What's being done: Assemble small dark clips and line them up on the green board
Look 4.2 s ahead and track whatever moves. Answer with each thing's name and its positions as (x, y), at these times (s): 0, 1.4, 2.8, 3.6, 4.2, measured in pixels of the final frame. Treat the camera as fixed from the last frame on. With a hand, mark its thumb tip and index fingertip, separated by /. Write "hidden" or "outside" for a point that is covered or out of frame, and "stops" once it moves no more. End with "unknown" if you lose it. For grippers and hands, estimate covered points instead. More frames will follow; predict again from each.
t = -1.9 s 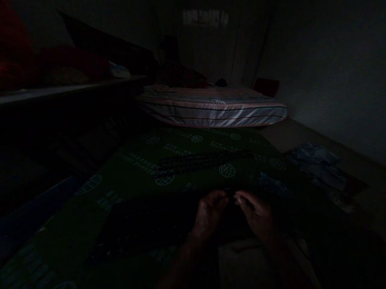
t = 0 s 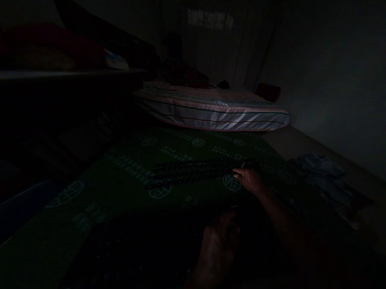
left hand: (235, 229)/(238, 214) (232, 221)/(233, 211) (215, 205)/(212, 201) (218, 207)/(214, 202) (218, 207)/(216, 202)
right hand: (235, 176)/(232, 170) (237, 175)/(233, 170) (237, 174)/(234, 170) (238, 179)/(231, 171) (242, 180)/(235, 174)

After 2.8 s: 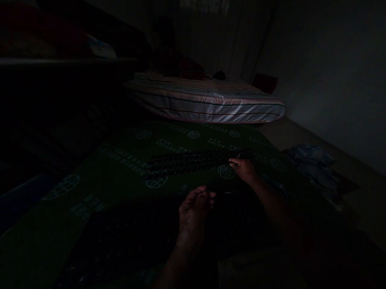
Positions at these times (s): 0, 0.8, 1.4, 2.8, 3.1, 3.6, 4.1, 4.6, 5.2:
thin metal keycap puller: (239, 157) (235, 160) (239, 160) (249, 158) (249, 158) (249, 158) (249, 157) (258, 157) hidden
small black keycap: (229, 161) (226, 163) (229, 164) (240, 159) (240, 159) (240, 159) (240, 159) hidden hidden
right hand: (231, 165)/(228, 161) (231, 169)/(225, 162) (235, 170)/(229, 164) (247, 167)/(240, 160) (246, 167)/(240, 160) (246, 166)/(240, 160) (245, 165)/(240, 159) (250, 164)/(247, 158) (279, 256)/(264, 230)

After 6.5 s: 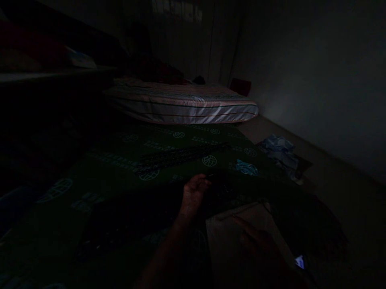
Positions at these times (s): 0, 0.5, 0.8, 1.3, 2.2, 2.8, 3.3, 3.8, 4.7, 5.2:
thin metal keycap puller: hidden hidden (242, 188) (230, 186) (230, 186) (231, 184) (232, 187) (228, 183) (222, 176) (225, 162)
small black keycap: hidden hidden hidden hidden hidden hidden (217, 183) (214, 179) (213, 178) (219, 168)
left hand: (207, 182)/(206, 177) (213, 191)/(217, 186) (206, 184)/(210, 181) (205, 182)/(207, 179) (214, 189)/(217, 185) (216, 186)/(220, 187) (215, 186)/(221, 184) (215, 182)/(216, 177) (215, 181)/(212, 178) (214, 179)/(211, 176)

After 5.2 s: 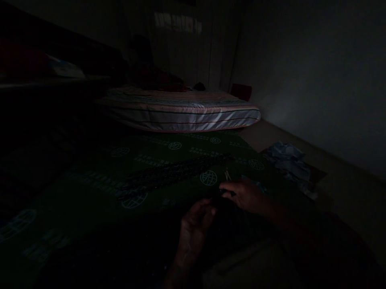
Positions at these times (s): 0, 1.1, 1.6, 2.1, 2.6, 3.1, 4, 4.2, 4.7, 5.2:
thin metal keycap puller: (229, 183) (233, 159) (234, 160) (232, 159) (232, 158) (239, 169) (264, 212) (253, 213) (238, 211) (237, 212)
small black keycap: (221, 191) (227, 163) (228, 165) (226, 165) (226, 164) hidden hidden hidden hidden hidden
left hand: (215, 211)/(212, 204) (211, 214)/(210, 209) (208, 208)/(208, 201) (206, 209)/(206, 202) (210, 215)/(211, 209) (211, 212)/(210, 204) (214, 210)/(214, 203) (213, 209)/(212, 203) (214, 211)/(214, 204) (216, 214)/(220, 206)
right hand: (226, 194)/(219, 191) (231, 167)/(226, 165) (231, 168)/(228, 168) (230, 167)/(226, 166) (229, 167)/(226, 164) (232, 163)/(231, 160) (248, 209)/(252, 207) (236, 209)/(239, 213) (226, 208)/(228, 211) (224, 209)/(226, 212)

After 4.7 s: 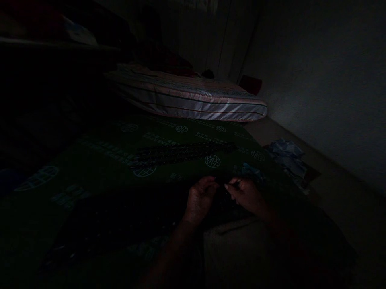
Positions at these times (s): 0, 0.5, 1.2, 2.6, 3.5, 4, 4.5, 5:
thin metal keycap puller: (236, 189) (235, 190) (237, 190) hidden (231, 183) (229, 184) (236, 161) (240, 148)
small black keycap: hidden hidden hidden (223, 184) (219, 181) (216, 178) (226, 161) (231, 151)
left hand: (216, 185)/(216, 180) (217, 189)/(221, 183) (221, 191)/(225, 190) (223, 187)/(223, 183) (221, 183)/(220, 182) (218, 181)/(214, 177) (221, 185)/(219, 181) (222, 186)/(220, 181)
right hand: (226, 185)/(228, 188) (225, 186)/(226, 189) (229, 186)/(227, 184) (243, 176)/(234, 173) (222, 187)/(216, 185) (224, 183)/(220, 185) unknown

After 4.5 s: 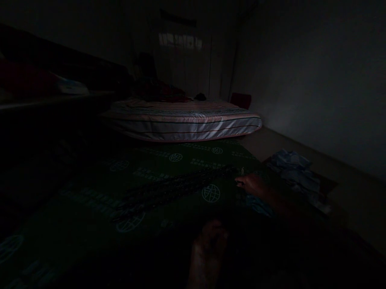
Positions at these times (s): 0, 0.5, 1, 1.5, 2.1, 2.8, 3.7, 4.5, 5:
black keyboard: (157, 262) (157, 262) (157, 262) (157, 262) (157, 262) (157, 262) (157, 262) (157, 262) (164, 280)
thin metal keycap puller: (240, 191) (242, 171) (242, 170) (245, 172) (244, 172) (243, 170) hidden hidden hidden
small black keycap: (228, 192) (234, 176) (234, 176) (236, 178) (235, 178) (234, 176) hidden hidden hidden
left hand: (225, 234)/(222, 227) (227, 235)/(224, 226) (228, 235)/(224, 226) (227, 236)/(226, 227) (226, 235)/(225, 226) (226, 237)/(225, 227) (226, 234)/(225, 228) (243, 285)/(249, 279) outside

